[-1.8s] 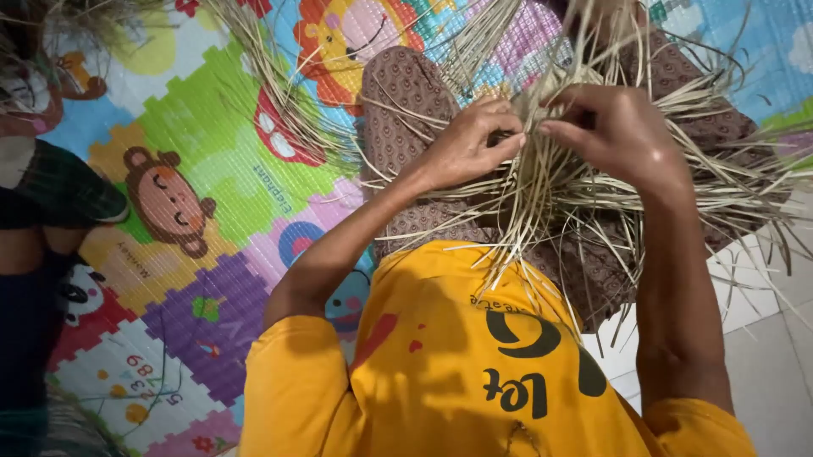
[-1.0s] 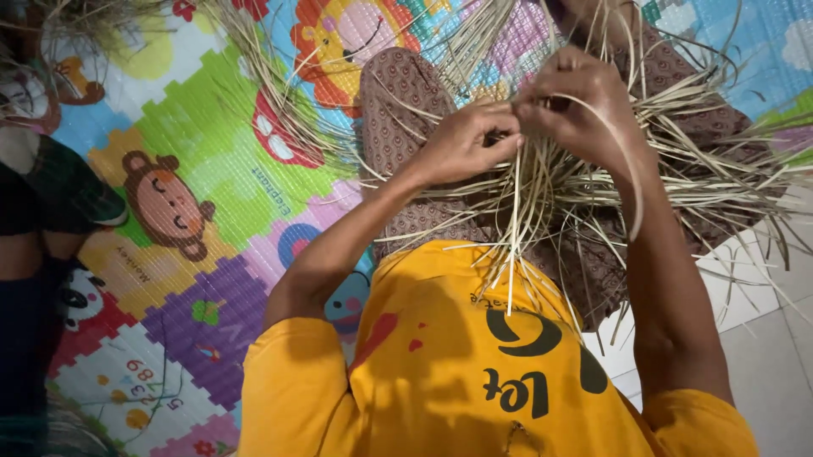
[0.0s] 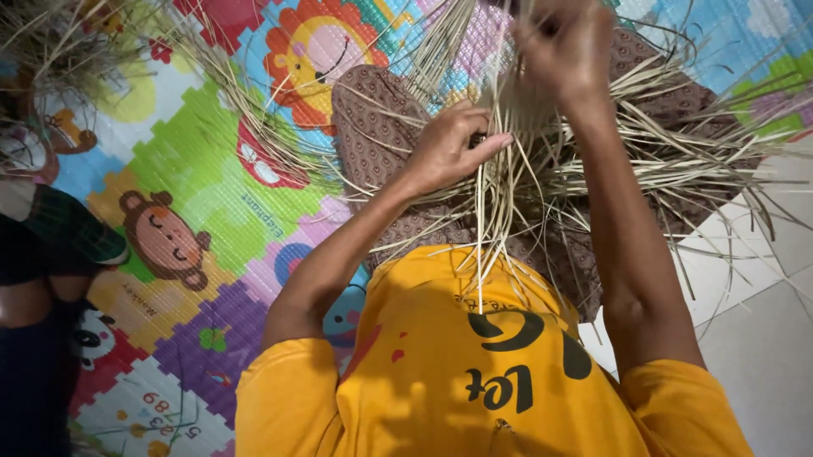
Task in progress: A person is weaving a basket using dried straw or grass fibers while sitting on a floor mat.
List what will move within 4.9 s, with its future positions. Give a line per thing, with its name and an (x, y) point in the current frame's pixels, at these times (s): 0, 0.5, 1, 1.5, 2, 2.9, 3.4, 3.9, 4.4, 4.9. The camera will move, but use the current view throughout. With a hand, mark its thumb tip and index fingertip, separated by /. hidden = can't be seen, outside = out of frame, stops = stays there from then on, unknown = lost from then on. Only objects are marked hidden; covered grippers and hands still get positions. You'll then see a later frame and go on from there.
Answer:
partly woven straw basket: (533, 121) (548, 116) (551, 122) (546, 116) (547, 116) (537, 114) (539, 117) (532, 114) stops
left hand: (507, 140)/(484, 147) (534, 118)/(516, 104) (534, 112)/(489, 116) (535, 94)/(493, 70) (533, 111)/(521, 77) (525, 85)/(485, 107) (530, 131)/(494, 122) (526, 116)/(486, 128) (517, 120)/(481, 135) (528, 110)/(506, 104)
right hand: (527, 28)/(522, 24) (530, 161)/(536, 163) (482, 210)/(481, 198) (577, 165)/(583, 123) (510, 225)/(504, 164) (451, 213)/(452, 200) (520, 300)/(508, 275) (528, 164)/(548, 129) (510, 173)/(519, 165) (468, 200)/(474, 193)

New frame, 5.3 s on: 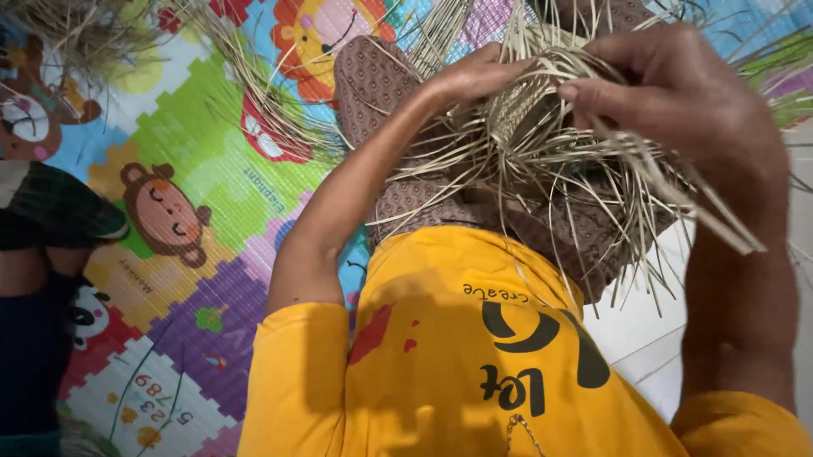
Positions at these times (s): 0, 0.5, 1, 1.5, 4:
left hand: (536, 64)/(509, 61) (539, 64)/(506, 76) (547, 65)/(507, 45) (544, 91)/(517, 80) (540, 104)/(537, 89)
right hand: (575, 104)/(578, 120) (594, 116)/(586, 81) (517, 213)/(518, 213) (576, 159)/(575, 126) unknown

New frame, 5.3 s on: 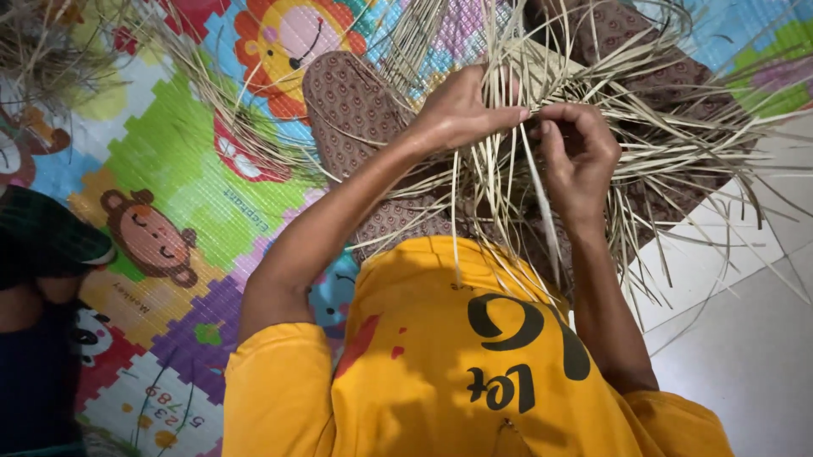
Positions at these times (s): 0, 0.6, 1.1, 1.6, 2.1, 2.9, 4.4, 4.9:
left hand: (521, 112)/(489, 88) (517, 114)/(504, 107) (512, 117)/(493, 94) (521, 114)/(491, 90) (514, 117)/(490, 106) (517, 111)/(506, 92) (501, 92)/(465, 111) (487, 124)/(480, 132)
right hand: (545, 124)/(543, 114) (542, 103)/(537, 91) (541, 105)/(543, 98) (526, 118)/(528, 107) (554, 16)/(553, 25) (542, 109)/(535, 98) (533, 126)/(529, 118) (447, 165)/(437, 153)

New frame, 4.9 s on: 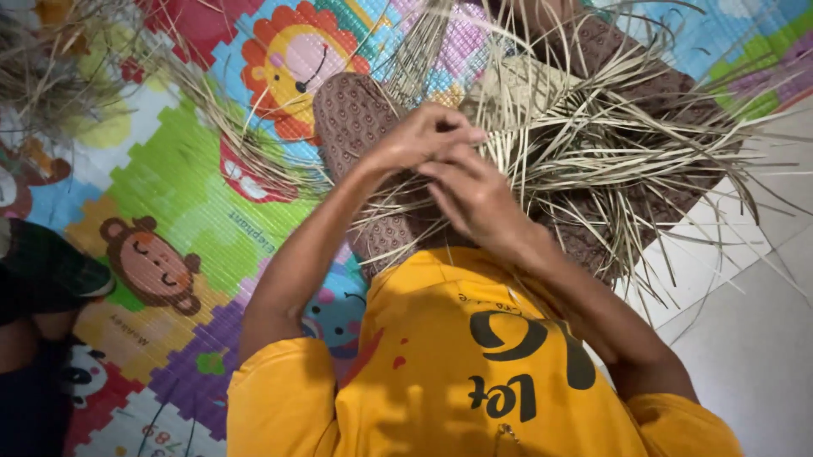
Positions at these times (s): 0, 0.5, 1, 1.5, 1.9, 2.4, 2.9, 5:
partly woven straw basket: (527, 108) (519, 111) (512, 105) stops
left hand: (475, 142)/(468, 151) (465, 131)/(458, 134) (454, 119)/(444, 124) (456, 118)/(448, 127) (455, 121)/(448, 129) (455, 118)/(448, 126) (458, 115)/(448, 123) (403, 34)/(404, 32)
right hand: (438, 182)/(429, 171) (399, 190)/(381, 158) (388, 249)/(346, 213) (481, 177)/(472, 163) (523, 148)/(518, 146) (543, 138)/(542, 132) (545, 136)/(543, 128) (769, 89)/(758, 149)

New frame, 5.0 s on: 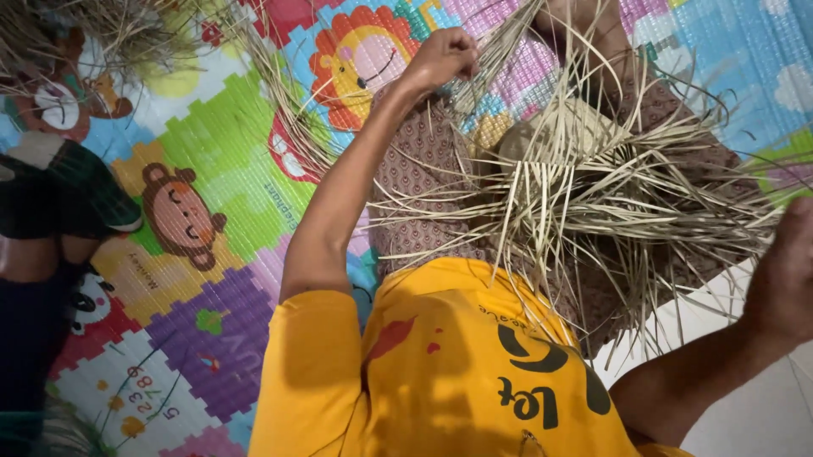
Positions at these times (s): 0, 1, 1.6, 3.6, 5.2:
left hand: (473, 58)/(475, 56) (446, 56)/(438, 50) (493, 18)/(492, 24) (745, 110)/(794, 74) (586, 168)/(582, 180)
right hand: (811, 199)/(787, 250) (780, 198)/(804, 183) (746, 203)/(766, 187) outside/(804, 221) outside

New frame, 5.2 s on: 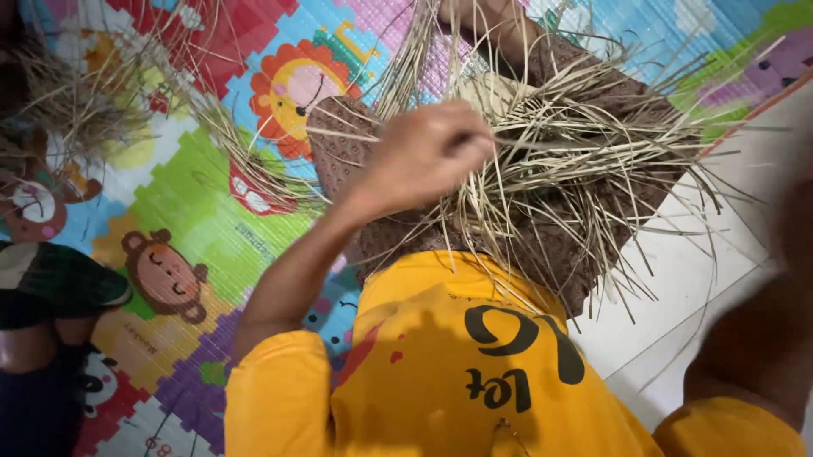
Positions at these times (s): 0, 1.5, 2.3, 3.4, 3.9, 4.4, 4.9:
single long straw strand: (508, 143) (563, 100) (495, 148) (415, 35) (370, 61) (522, 122) (502, 123)
left hand: (478, 143)/(480, 154) (503, 117)/(501, 111) (457, 130)/(460, 125) unknown
right hand: (698, 117)/(701, 156) (589, 125)/(583, 113) (523, 164)/(511, 166) (719, 76)/(709, 81) outside unknown

